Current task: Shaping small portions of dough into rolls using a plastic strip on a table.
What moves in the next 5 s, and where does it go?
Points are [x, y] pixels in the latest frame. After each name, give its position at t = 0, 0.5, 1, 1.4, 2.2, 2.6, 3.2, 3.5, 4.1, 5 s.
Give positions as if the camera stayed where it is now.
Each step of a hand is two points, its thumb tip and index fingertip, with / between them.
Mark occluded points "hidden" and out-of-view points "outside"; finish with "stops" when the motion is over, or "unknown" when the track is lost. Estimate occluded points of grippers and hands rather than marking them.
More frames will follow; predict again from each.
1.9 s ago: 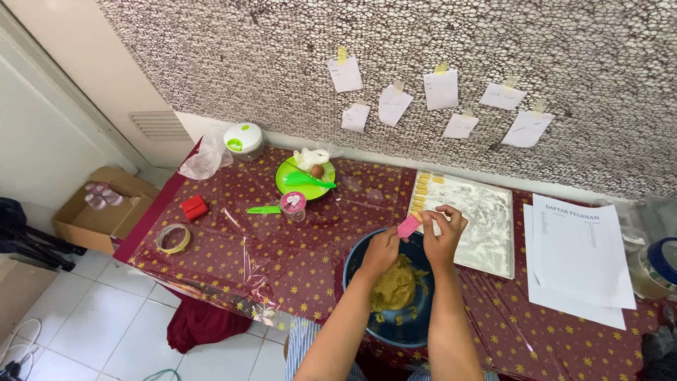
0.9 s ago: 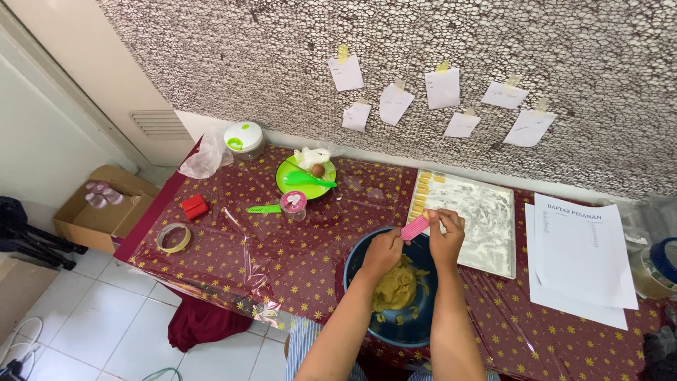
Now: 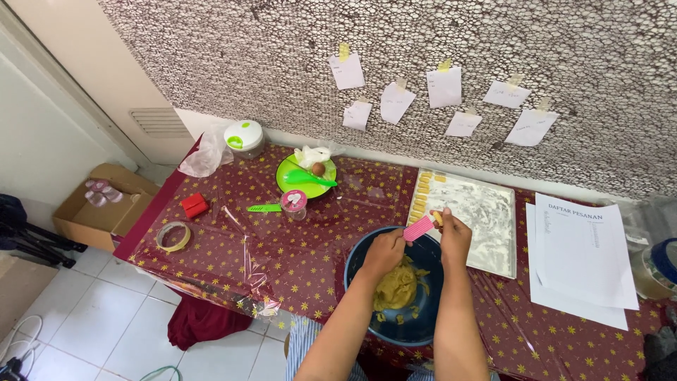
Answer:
pink ridged plastic strip: [419, 229] [419, 229] [418, 228] [419, 229] [412, 222] [412, 211] [399, 199] [398, 206] [400, 212] [401, 214]
small ridged dough roll: [437, 217] [431, 216] [432, 218] [430, 217] [451, 208] [461, 203] [445, 174] [439, 167] [438, 170] [436, 175]
left hand: [402, 238]/[409, 235] [403, 238]/[409, 241] [401, 237]/[409, 242] [401, 236]/[408, 241] [396, 235]/[405, 237] [395, 226]/[410, 229] [383, 214]/[399, 217] [383, 219]/[398, 223] [386, 222]/[399, 228] [387, 224]/[400, 230]
right hand: [446, 210]/[436, 212] [435, 210]/[432, 212] [437, 210]/[432, 212] [435, 211]/[431, 212] [454, 215]/[460, 200] [465, 208]/[477, 191] [449, 175]/[448, 174] [448, 171]/[444, 168] stops

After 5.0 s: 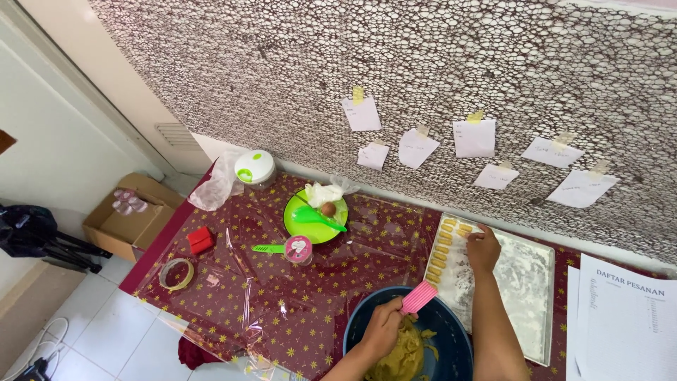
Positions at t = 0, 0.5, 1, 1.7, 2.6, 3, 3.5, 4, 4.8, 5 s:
pink ridged plastic strip: [419, 297] [414, 295] [387, 269] [366, 261] [383, 280] [388, 278] [394, 275] [398, 275] stops
small lump of yellow dough: hidden hidden hidden hidden hidden hidden [426, 329] [430, 331] [430, 313] [432, 309]
left hand: [401, 307]/[416, 317] [397, 307]/[413, 315] [377, 286]/[392, 289] [365, 277]/[376, 276] [381, 297]/[390, 293] [386, 297]/[394, 293] [392, 293]/[397, 291] [393, 292]/[403, 290] [397, 295]/[405, 293] [397, 297]/[405, 295]
right hand: [475, 234]/[477, 225] [481, 236]/[481, 225] [489, 241]/[489, 228] [406, 324]/[405, 312] [414, 332]/[417, 327] [421, 330]/[419, 323] [426, 328]/[421, 325] [428, 324]/[424, 323] [429, 320]/[424, 309] [424, 320]/[435, 298]

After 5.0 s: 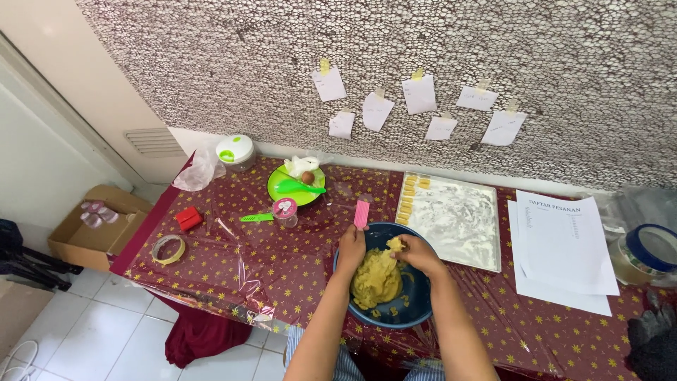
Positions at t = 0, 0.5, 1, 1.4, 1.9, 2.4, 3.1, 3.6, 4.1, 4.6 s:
small lump of yellow dough: [395, 244] [394, 240] [411, 231] [408, 247] [430, 237] [428, 236] [424, 232] [423, 239] [420, 234] [418, 229]
right hand: [388, 253]/[396, 237] [389, 241]/[390, 235] [421, 218]/[409, 225] [400, 236]/[393, 232] [441, 217]/[420, 225] [434, 220]/[425, 215] [431, 221]/[419, 228] [423, 224]/[416, 219] [456, 220]/[436, 238] [411, 237]/[419, 222]

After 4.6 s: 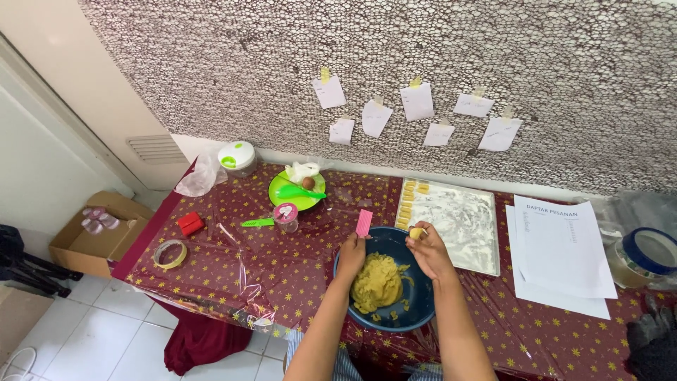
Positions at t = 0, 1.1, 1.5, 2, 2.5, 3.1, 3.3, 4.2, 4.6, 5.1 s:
pink ridged plastic strip: [364, 222] [365, 223] [365, 224] [366, 224] [365, 225] [365, 224] [365, 224] [370, 230] [377, 235] [377, 237]
small lump of yellow dough: [417, 233] [419, 240] [430, 240] [410, 230] [420, 231] [421, 239] [429, 237] [404, 230] [409, 232] [416, 232]
left hand: [362, 237]/[370, 237] [364, 237]/[371, 238] [363, 238]/[370, 239] [364, 240]/[371, 240] [364, 239]/[371, 241] [365, 239]/[370, 241] [365, 239]/[370, 244] [367, 245]/[374, 247] [374, 250]/[377, 254] [375, 251]/[378, 254]
right hand: [410, 242]/[418, 226] [410, 234]/[401, 234] [438, 222]/[430, 248] [407, 242]/[407, 217] [430, 224]/[414, 230] [422, 227]/[413, 229] [420, 227]/[412, 226] [407, 239]/[409, 218] [418, 228]/[407, 222] [428, 226]/[413, 224]

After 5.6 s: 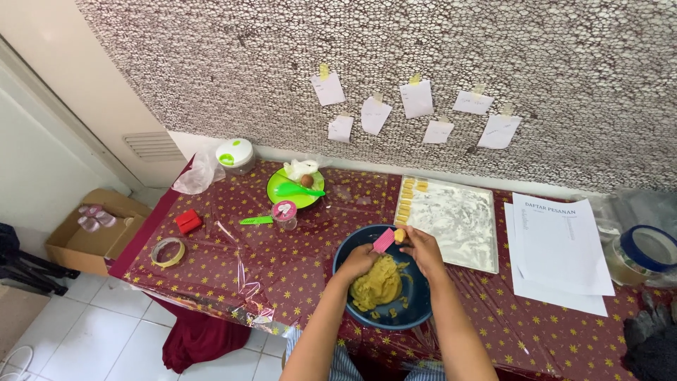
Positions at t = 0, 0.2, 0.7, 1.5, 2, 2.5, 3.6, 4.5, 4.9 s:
pink ridged plastic strip: [384, 240] [384, 244] [378, 248] [386, 236] [390, 238] [391, 239] [393, 237] [398, 240] [398, 242]
small lump of yellow dough: [400, 235] [391, 238] [384, 243] [382, 241] [385, 242] [386, 245] [389, 239] [393, 242] [393, 245]
left hand: [380, 254]/[383, 257] [378, 249]/[382, 256] [372, 238]/[376, 258] [384, 243]/[383, 253] [380, 245]/[381, 254] [383, 245]/[383, 254] [381, 241]/[387, 248] [387, 251]/[385, 256] [387, 251]/[385, 255]
right hand: [407, 226]/[399, 226] [391, 238]/[393, 222] [387, 245]/[384, 234] [389, 237]/[399, 215] [382, 242]/[387, 234] [387, 239]/[389, 236] [385, 243]/[388, 235] [383, 240]/[390, 243] [391, 232]/[398, 247]

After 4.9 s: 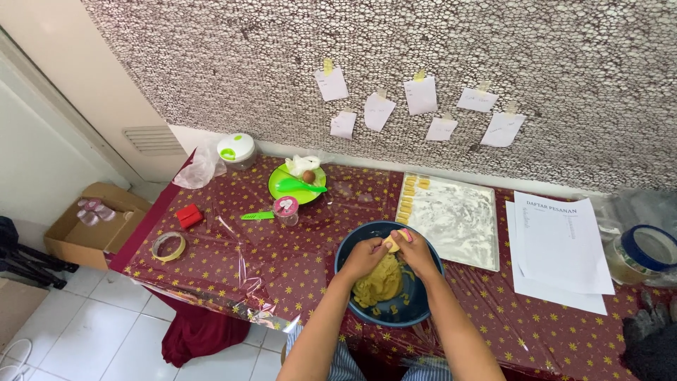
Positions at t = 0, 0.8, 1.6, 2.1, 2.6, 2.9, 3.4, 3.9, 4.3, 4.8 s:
small lump of yellow dough: [394, 241] [397, 238] [392, 246] [395, 242] [391, 245] [393, 244] [394, 241] [392, 231] [390, 229] [390, 225]
right hand: [392, 229]/[398, 244] [390, 231]/[395, 243] [396, 230]/[394, 246] [390, 234]/[389, 245] [395, 230]/[390, 241] [397, 229]/[391, 244] [403, 224]/[398, 242] [383, 240]/[385, 237] [396, 231]/[388, 228] [413, 211]/[389, 222]

